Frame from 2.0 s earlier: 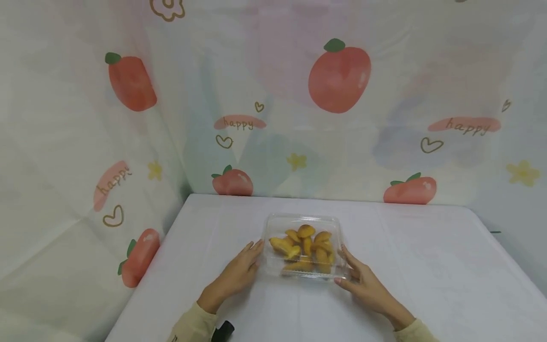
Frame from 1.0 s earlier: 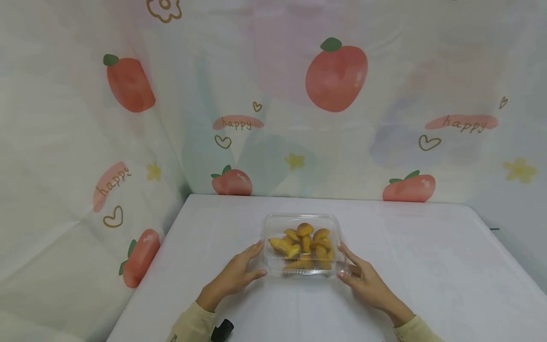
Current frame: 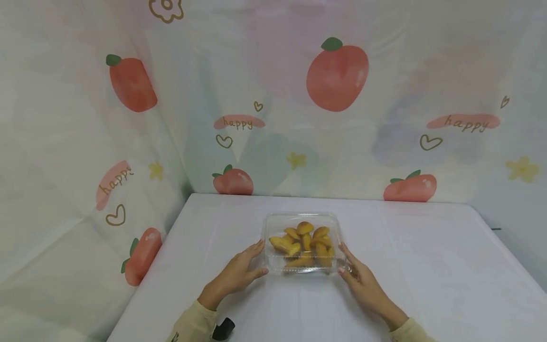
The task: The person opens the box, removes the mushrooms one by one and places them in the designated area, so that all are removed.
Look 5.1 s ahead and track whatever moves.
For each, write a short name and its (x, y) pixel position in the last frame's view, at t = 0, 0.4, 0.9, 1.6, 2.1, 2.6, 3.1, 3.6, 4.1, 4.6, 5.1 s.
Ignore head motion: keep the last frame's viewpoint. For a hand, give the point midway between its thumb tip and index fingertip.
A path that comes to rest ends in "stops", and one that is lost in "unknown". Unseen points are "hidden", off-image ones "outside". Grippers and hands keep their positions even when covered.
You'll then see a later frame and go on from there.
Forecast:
left hand: (276, 254) (275, 254) (274, 254) (274, 254) (274, 253) (273, 247) (273, 240) (271, 235) (270, 224) (270, 218) (274, 207)
right hand: (348, 253) (350, 253) (351, 253) (352, 253) (354, 253) (355, 249) (356, 244) (358, 239) (359, 228) (357, 222) (354, 211)

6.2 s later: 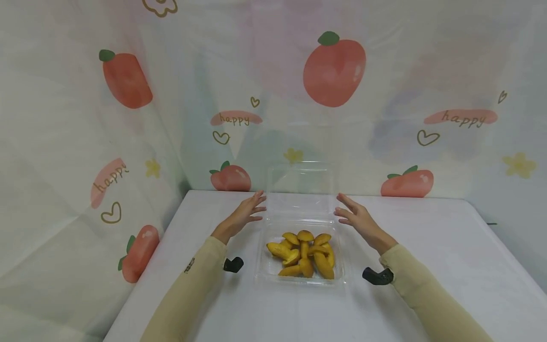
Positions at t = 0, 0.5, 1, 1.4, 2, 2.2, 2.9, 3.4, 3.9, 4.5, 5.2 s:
left hand: (272, 192) (271, 194) (271, 198) (268, 200) (266, 213) (269, 221) (274, 245) (273, 250) (273, 252) unknown
right hand: (346, 200) (344, 200) (342, 203) (347, 205) (349, 216) (348, 220) (340, 239) (334, 247) (329, 257) (326, 266) (325, 267)

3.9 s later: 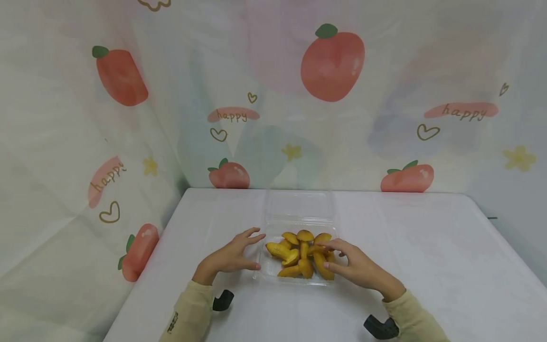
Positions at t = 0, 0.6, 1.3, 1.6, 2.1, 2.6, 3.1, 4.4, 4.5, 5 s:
yellow mushroom: (326, 244) (326, 244) (325, 244) (325, 245) (323, 242) (329, 235) (330, 235) (350, 228) stops
right hand: (329, 254) (326, 262) (324, 263) (326, 256) (329, 247) (337, 240) (336, 235) (357, 224) stops

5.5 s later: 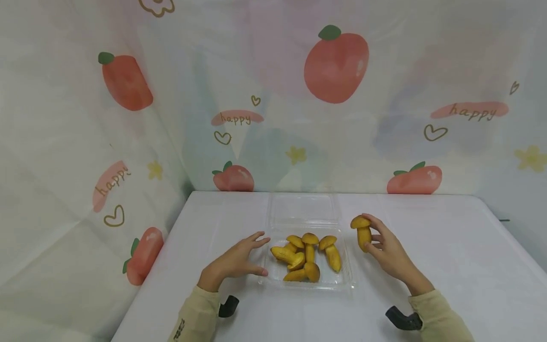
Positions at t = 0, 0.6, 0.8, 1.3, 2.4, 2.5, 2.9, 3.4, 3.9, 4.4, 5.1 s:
yellow mushroom: (362, 232) (363, 240) (361, 242) stops
right hand: (372, 228) (371, 235) (370, 236) (369, 240) (373, 237) (374, 236) (378, 229) (366, 229) (356, 233) (347, 239) (326, 256)

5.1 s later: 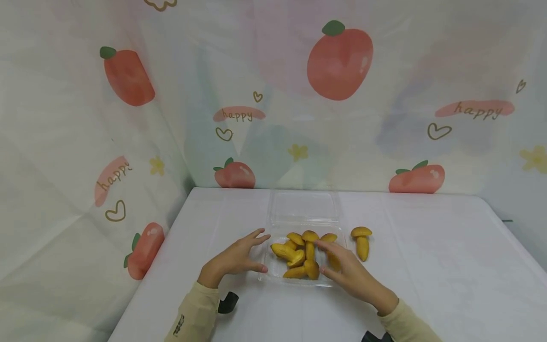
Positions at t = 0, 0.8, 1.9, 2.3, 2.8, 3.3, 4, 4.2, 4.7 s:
yellow mushroom: (303, 271) (303, 271) (306, 270) (308, 257) (332, 237) (354, 233) (374, 229) (375, 229) (369, 233)
right hand: (326, 254) (322, 264) (322, 269) (324, 252) (347, 223) (365, 216) (378, 209) (379, 211) (369, 219)

